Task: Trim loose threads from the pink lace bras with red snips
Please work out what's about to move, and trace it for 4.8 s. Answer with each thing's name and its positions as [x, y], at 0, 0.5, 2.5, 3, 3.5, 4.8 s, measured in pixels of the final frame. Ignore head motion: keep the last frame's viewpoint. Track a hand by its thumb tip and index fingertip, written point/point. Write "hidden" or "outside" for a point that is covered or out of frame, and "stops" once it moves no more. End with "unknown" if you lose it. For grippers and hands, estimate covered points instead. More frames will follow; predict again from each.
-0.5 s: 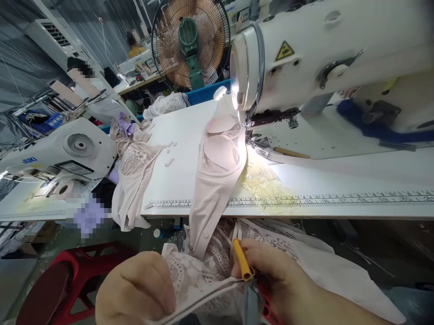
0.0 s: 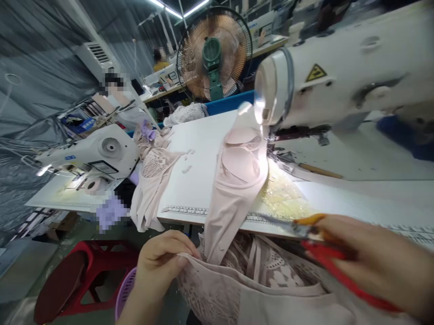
scissors with red and orange handles: [317, 237] [351, 198] stops
pink lace bra: [220, 291] [213, 296] [174, 302] [175, 316] [185, 313] outside
left hand: [185, 259]/[189, 256] [179, 262]/[183, 263] [172, 283]/[168, 281] [175, 301]/[175, 276] [164, 289]/[170, 293] outside
right hand: [299, 251]/[314, 263] [277, 249]/[261, 246] unknown

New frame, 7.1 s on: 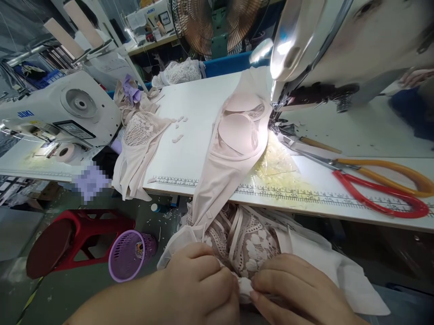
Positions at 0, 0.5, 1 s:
pink lace bra: [244, 298] [239, 312] [241, 302]
left hand: [235, 291]/[235, 299] [245, 297]/[245, 308] [234, 288]/[236, 301]
right hand: [255, 288]/[251, 303] [253, 287]/[256, 321] [257, 285]/[251, 305]

